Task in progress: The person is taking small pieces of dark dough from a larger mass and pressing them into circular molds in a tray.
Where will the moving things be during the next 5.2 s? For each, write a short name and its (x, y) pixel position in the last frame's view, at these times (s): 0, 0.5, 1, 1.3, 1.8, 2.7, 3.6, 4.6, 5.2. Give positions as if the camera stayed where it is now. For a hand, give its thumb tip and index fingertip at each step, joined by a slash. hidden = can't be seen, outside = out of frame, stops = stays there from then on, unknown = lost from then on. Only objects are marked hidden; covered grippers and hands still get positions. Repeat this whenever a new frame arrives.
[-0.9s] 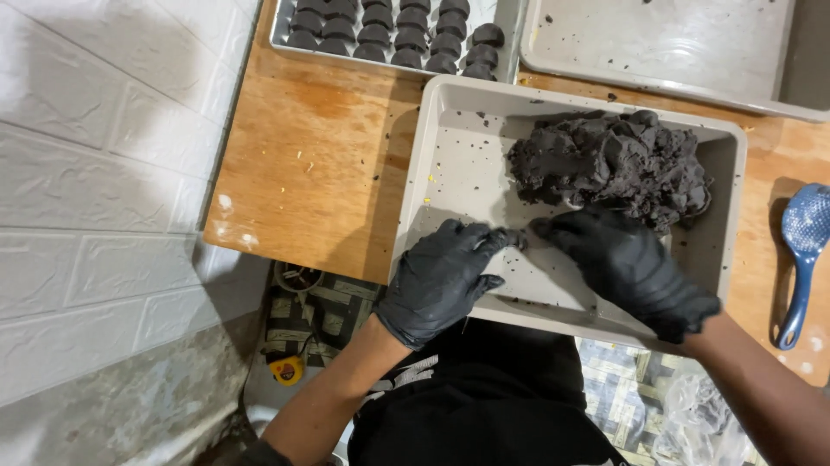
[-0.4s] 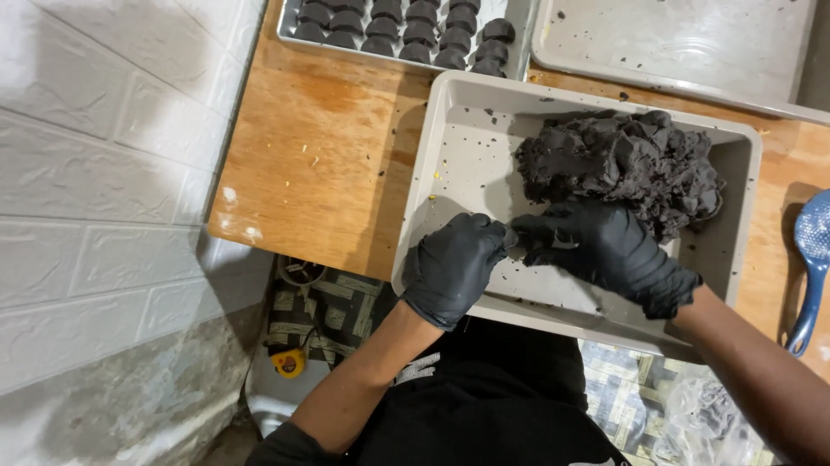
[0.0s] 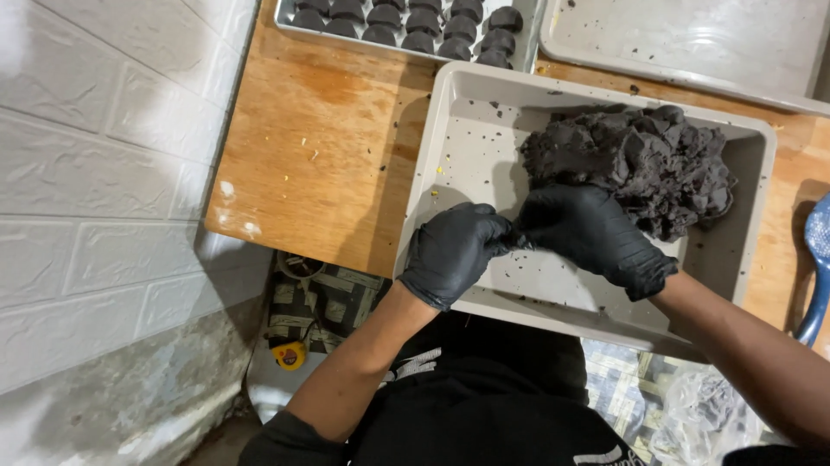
small dark dough piece: (516, 238) (508, 239) (504, 238) (498, 241) (517, 243) (509, 241) (515, 244) (521, 237) (504, 226)
small metal crescent mold: (511, 239) (502, 242) (497, 239) (490, 248) (505, 242) (503, 240) (505, 239) (509, 240) (497, 226)
left hand: (521, 245)/(499, 251) (510, 249)/(489, 251) (497, 260)/(485, 246) (504, 255)/(484, 244) (505, 255)/(498, 235) (527, 296)/(498, 232) (501, 265)/(496, 221) (512, 243)/(510, 221) (499, 241)/(499, 214)
right hand: (520, 241)/(518, 218) (516, 237)/(520, 224) (510, 258)/(515, 234) (501, 250)/(505, 236) (528, 232)/(519, 220) (526, 283)/(509, 232) (526, 277)/(518, 219) (524, 247)/(524, 220) (526, 266)/(516, 229)

